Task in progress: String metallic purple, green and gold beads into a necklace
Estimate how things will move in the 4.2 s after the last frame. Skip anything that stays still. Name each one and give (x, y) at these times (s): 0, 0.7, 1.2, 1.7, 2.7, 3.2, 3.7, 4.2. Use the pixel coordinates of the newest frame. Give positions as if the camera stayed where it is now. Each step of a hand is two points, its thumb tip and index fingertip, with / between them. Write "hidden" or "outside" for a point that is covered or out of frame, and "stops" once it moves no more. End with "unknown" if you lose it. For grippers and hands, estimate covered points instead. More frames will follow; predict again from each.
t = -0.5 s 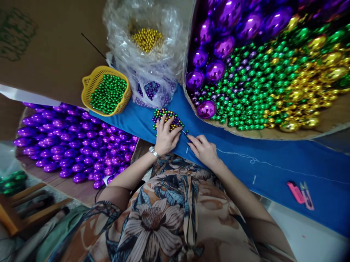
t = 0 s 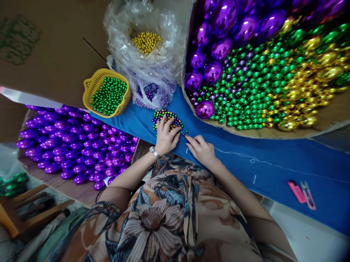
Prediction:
long beading needle: (184, 135) (192, 136) (191, 138) (190, 136) (183, 131) (187, 137) (186, 136) (182, 136)
left hand: (179, 134)/(180, 128) (182, 137)/(184, 131) (182, 136)/(186, 131) (183, 138)/(186, 133) (178, 131)/(180, 127) (177, 129)/(177, 128) (174, 127)/(174, 130) (179, 131)/(178, 134)
right hand: (188, 144)/(186, 137) (195, 147)/(195, 139) (194, 147)/(193, 139) (190, 144)/(190, 135) (185, 139)/(185, 130) (187, 144)/(188, 132) (188, 144)/(189, 133) (185, 141)/(185, 133)

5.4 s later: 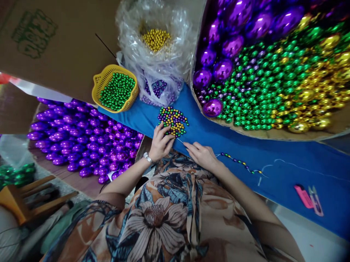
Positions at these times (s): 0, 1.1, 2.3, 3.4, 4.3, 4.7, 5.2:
right hand: (188, 150)/(183, 143) (190, 151)/(185, 144) (188, 151)/(184, 145) (185, 150)/(181, 143) (181, 148)/(179, 140) (188, 147)/(186, 140) (184, 146)/(182, 138)

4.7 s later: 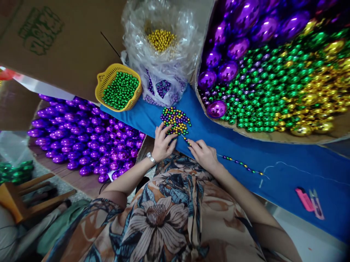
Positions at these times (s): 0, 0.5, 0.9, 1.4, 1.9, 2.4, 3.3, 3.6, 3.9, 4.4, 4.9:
long beading needle: (186, 140) (183, 137) (184, 138) (183, 137) (181, 143) (184, 140) (181, 140) (180, 139) (180, 145) stops
left hand: (175, 140)/(176, 136) (178, 140)/(180, 135) (175, 139)/(176, 133) (177, 139)/(179, 133) (171, 143)/(172, 140) (174, 142)/(176, 137) (175, 143)/(176, 137) (174, 143)/(175, 138) (170, 143)/(172, 139) (174, 146)/(177, 142) (168, 143)/(170, 139)
right hand: (190, 148)/(188, 140) (186, 146)/(184, 138) (187, 145)/(185, 137) (185, 145)/(185, 136) (186, 153)/(183, 145) (188, 150)/(187, 142) (185, 149)/(183, 141) (185, 149)/(183, 141) (186, 155)/(183, 147) (182, 152)/(181, 143) (183, 152)/(182, 145)

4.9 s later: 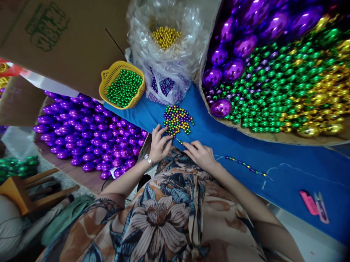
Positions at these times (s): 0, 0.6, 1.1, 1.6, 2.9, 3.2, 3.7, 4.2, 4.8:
long beading needle: (180, 142) (180, 142) (185, 143) (184, 141) (183, 137) (184, 137) (184, 138) (193, 139) (191, 139)
left hand: (171, 141)/(172, 137) (173, 142)/(175, 139) (176, 138)/(177, 136) (175, 136)/(173, 137) (174, 135)/(175, 133) (177, 137)/(179, 132) (178, 138)/(180, 133) (183, 140)/(186, 134) (183, 138)/(187, 133)
right hand: (186, 151)/(184, 144) (184, 151)/(183, 143) (187, 151)/(187, 140) (189, 151)/(190, 138) (189, 146)/(186, 140) (189, 145)/(186, 139) (189, 146)/(186, 140) (199, 149)/(194, 142) (197, 149)/(193, 142)

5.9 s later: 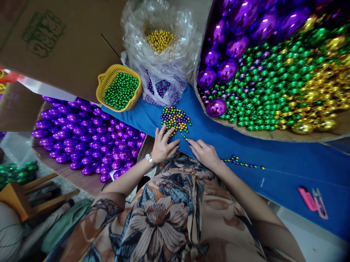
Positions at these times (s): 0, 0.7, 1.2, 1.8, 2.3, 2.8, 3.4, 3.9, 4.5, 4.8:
left hand: (177, 147)/(179, 142) (172, 140)/(171, 137) (173, 141)/(172, 134) (172, 139)/(170, 133) (174, 138)/(173, 131) (174, 140)/(173, 134) (175, 140)/(177, 133) stops
right hand: (191, 147)/(187, 140) (187, 148)/(182, 142) (186, 147)/(182, 142) (185, 146)/(181, 139) (184, 144)/(180, 138) (185, 145)/(181, 138) (189, 148)/(186, 141) stops

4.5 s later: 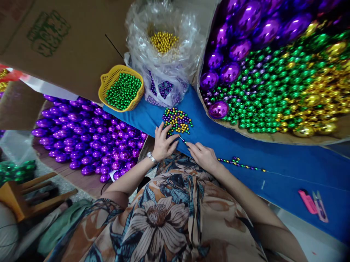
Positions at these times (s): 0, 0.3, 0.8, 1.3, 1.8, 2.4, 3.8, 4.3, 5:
long beading needle: (184, 140) (184, 140) (185, 140) (183, 139) (181, 140) (186, 139) (194, 139) (192, 139) (179, 140)
left hand: (177, 142)/(178, 136) (177, 142)/(179, 136) (178, 142)/(179, 136) (179, 143)/(180, 138) (171, 141)/(171, 135) (176, 141)/(176, 135) (187, 141)/(188, 134) (187, 144)/(188, 137) (172, 141)/(172, 135)
right hand: (190, 149)/(186, 143) (190, 149)/(187, 143) (191, 149)/(187, 143) (186, 147)/(184, 139) (186, 149)/(183, 141) (191, 148)/(188, 141) (199, 148)/(196, 142) (194, 147)/(193, 139) (184, 148)/(182, 141)

